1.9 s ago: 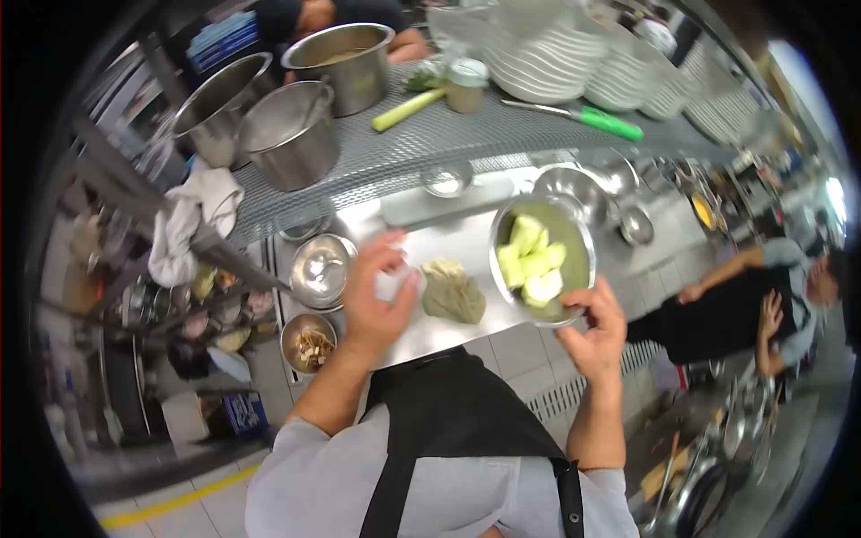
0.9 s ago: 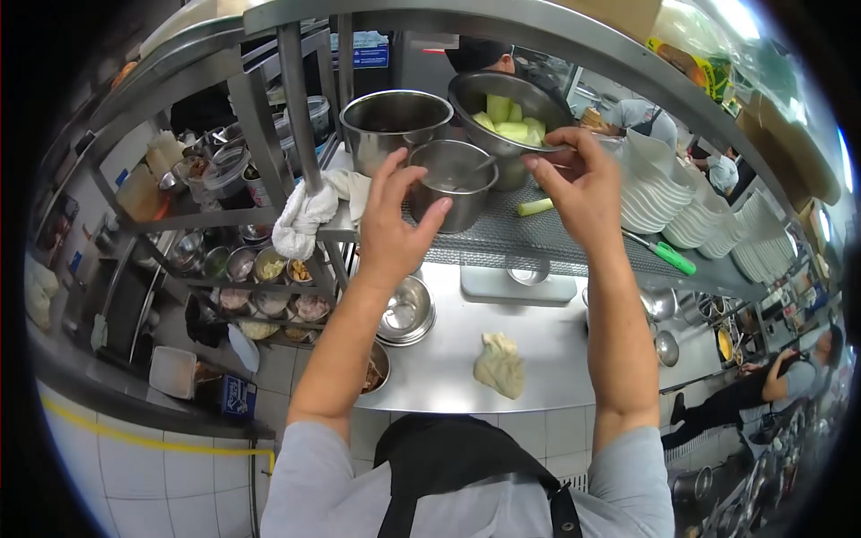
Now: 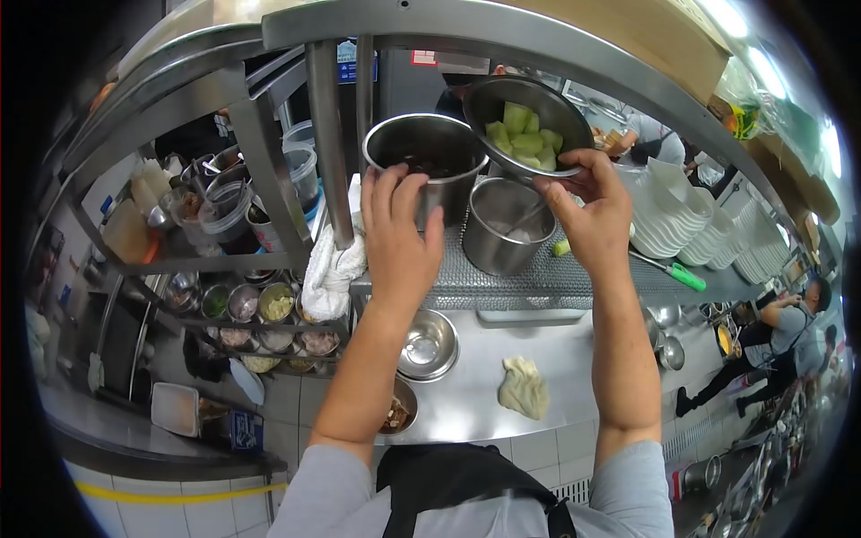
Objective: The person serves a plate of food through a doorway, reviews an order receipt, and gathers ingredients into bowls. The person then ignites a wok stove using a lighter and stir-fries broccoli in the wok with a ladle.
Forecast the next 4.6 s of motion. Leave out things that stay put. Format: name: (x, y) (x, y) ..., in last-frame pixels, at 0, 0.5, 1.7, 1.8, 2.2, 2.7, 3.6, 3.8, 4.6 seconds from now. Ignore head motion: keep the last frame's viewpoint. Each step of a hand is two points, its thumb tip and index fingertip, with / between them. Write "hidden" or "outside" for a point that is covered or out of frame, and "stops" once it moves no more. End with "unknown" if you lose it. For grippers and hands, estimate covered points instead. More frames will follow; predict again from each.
steel bowl of pale green vegetable chunks: (529, 128) (572, 124) (683, 348) (686, 354) (705, 349) (692, 344) (619, 194) (621, 195) (625, 243)
clear plastic bag of green vegetables: (621, 224) (621, 224) (621, 224) (639, 197) (602, 187) (592, 230) (567, 247) stops
pale green leek stalk: (561, 247) (561, 247) (561, 247) (561, 247) (561, 247) (561, 247) (608, 255) (619, 257) (604, 276)
left hand: (432, 209)/(419, 176) (426, 206)/(420, 174) (641, 235)/(644, 196) (645, 204)/(639, 166) (612, 136)/(603, 131) (607, 176)/(611, 156) (599, 261)/(611, 250) (597, 270)/(609, 258) (602, 335)/(621, 316)
right hand: (543, 183)/(560, 159) (584, 176)/(599, 157) (671, 387)/(687, 370) (673, 392)/(690, 374) (690, 385)/(705, 370) (679, 379)/(694, 362) (613, 191)/(627, 183) (614, 202)/(628, 193) (629, 242)/(636, 230)

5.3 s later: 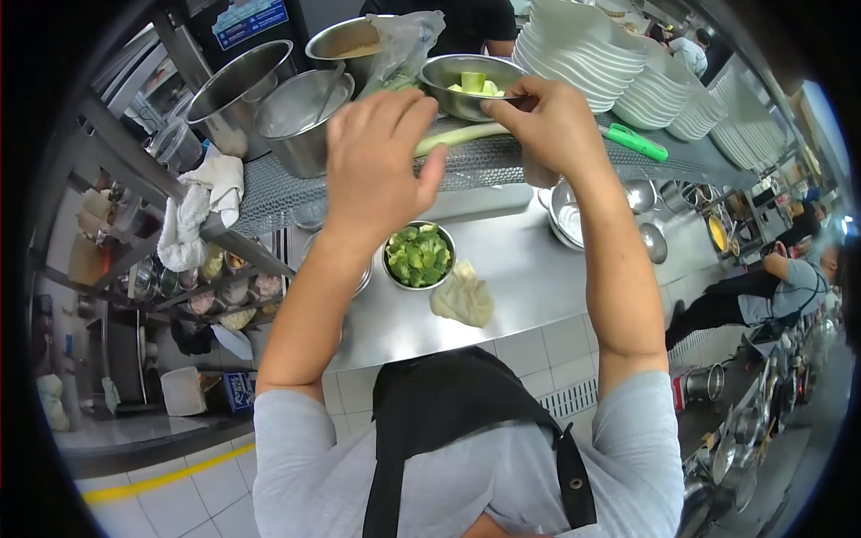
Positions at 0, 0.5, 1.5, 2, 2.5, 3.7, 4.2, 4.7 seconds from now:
steel bowl of pale green vegetable chunks: (472, 86) (472, 86) (497, 75) (491, 82) (485, 89) hidden hidden hidden
small plastic jar with pale lid: (541, 165) (578, 135) hidden hidden hidden hidden hidden hidden
round steel broccoli bowl: (418, 256) (418, 256) (417, 257) hidden hidden outside outside outside
broccoli florets: (418, 256) (418, 256) (421, 258) hidden hidden outside outside outside
left hand: (436, 144)/(430, 104) (418, 268)/(412, 240) (407, 293)/(381, 271) unknown
right hand: (486, 105)/(507, 98) (564, 64)/(577, 58) (477, 26)/(480, 25) unknown

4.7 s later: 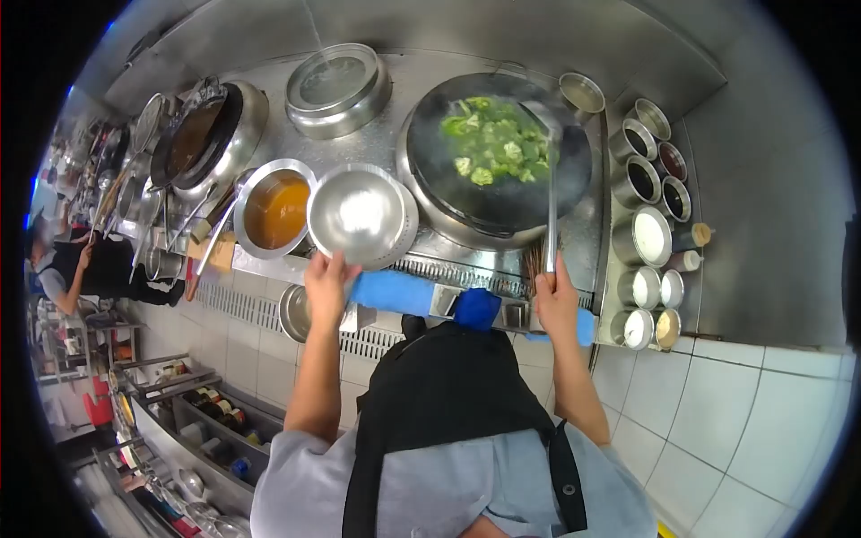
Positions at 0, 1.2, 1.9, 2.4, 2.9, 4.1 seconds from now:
round steel broccoli bowl: (359, 215) (310, 277) (441, 289) (407, 295) (317, 271) (357, 269)
long steel ladle with wooden handle: (553, 191) (395, 102) (561, 185) (530, 195) (503, 149) (483, 170)
left hand: (334, 245)/(340, 253) (294, 312)/(299, 318) (414, 323)/(417, 333) (388, 333)/(392, 336) (298, 303)/(301, 311) (333, 303)/(336, 310)
right hand: (538, 279)/(554, 252) (406, 133)/(396, 132) (567, 264)/(572, 233) (557, 292)/(561, 258) (506, 235)/(521, 197) (488, 221)/(482, 209)

